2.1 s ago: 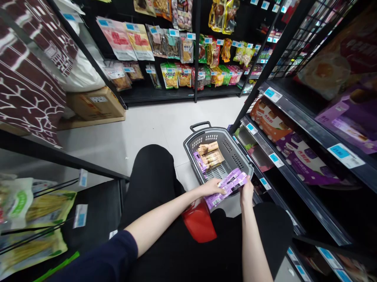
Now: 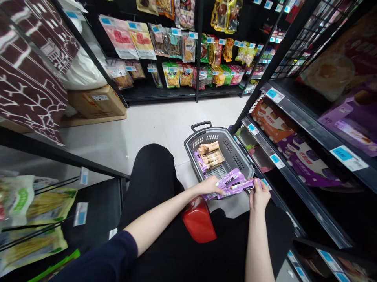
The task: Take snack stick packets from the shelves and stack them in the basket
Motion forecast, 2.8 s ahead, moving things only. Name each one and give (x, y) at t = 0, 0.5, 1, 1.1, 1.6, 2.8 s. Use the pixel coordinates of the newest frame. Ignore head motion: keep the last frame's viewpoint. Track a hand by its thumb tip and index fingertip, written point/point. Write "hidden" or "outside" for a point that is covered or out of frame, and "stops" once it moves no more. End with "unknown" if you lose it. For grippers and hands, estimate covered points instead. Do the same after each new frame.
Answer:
bunch of purple snack stick packets: hidden (223, 195) (225, 175) (225, 174) (229, 179) (230, 177)
single purple snack stick packet: (240, 187) (247, 195) (244, 175) (244, 175) (245, 186) (245, 184)
right hand: (255, 179)/(256, 179) (272, 183)/(267, 184) (230, 182)/(231, 175) (226, 181)/(228, 176) (261, 178)/(259, 177) (259, 177)/(260, 178)

